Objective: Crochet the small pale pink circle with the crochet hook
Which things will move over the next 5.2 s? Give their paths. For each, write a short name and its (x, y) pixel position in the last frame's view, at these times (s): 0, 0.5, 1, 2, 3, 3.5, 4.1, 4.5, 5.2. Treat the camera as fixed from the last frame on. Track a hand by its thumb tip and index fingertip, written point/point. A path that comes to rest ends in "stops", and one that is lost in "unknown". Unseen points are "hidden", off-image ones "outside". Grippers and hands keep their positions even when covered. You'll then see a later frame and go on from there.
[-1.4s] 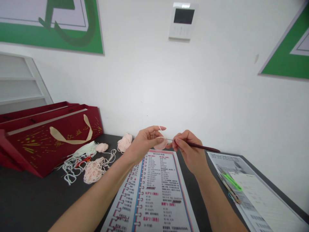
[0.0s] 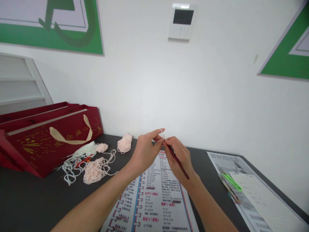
dark red-handled crochet hook: (176, 158) (170, 163) (188, 151) (179, 164) (198, 150) (187, 143) (193, 154) (190, 153) (171, 164)
small pale pink crocheted circle: (161, 144) (159, 143) (156, 138) (160, 146) (152, 149) (159, 144) (158, 143) (158, 141) (159, 145)
left hand: (165, 138)/(166, 129) (164, 137)/(163, 126) (160, 135)/(162, 125) (166, 140)/(167, 130) (158, 144)/(164, 138) (165, 139)/(167, 131) (163, 138)/(163, 130) (162, 136)/(161, 127) (167, 138)/(166, 130)
right hand: (166, 145)/(163, 147) (165, 149)/(159, 149) (169, 141)/(171, 146) (166, 149)/(166, 148) (178, 149)/(182, 149) (174, 136)/(178, 143) (173, 143)/(175, 148) (172, 141)/(172, 147) (165, 148)/(161, 147)

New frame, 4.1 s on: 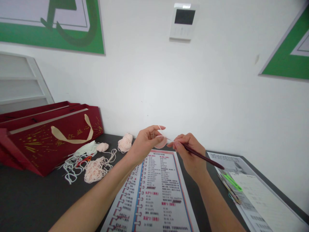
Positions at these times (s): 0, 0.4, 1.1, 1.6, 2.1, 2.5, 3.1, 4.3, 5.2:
dark red-handled crochet hook: (196, 153) (193, 152) (174, 163) (192, 147) (195, 156) (188, 144) (193, 149) (190, 141) (200, 151)
right hand: (176, 142)/(178, 146) (175, 140)/(175, 146) (168, 147)/(164, 146) (177, 137)/(178, 145) (175, 144)/(177, 147) (174, 138)/(177, 143) (176, 140)/(178, 142) (180, 136)/(184, 143) (178, 142)/(181, 145)

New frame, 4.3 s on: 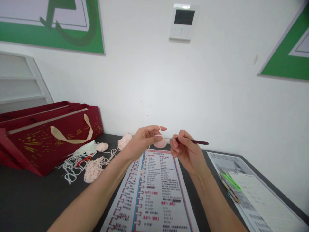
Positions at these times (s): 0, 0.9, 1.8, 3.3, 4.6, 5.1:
dark red-handled crochet hook: (188, 140) (198, 150) (174, 163) (175, 165) (187, 141) (193, 146)
right hand: (178, 136)/(182, 142) (177, 141)/(179, 145) (167, 149)/(162, 149) (167, 149)/(166, 150) (176, 137)/(180, 143) (176, 139)/(179, 144)

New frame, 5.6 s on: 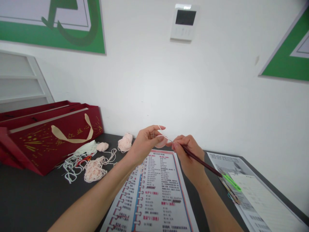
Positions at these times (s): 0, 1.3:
dark red-handled crochet hook: (195, 157) (191, 146)

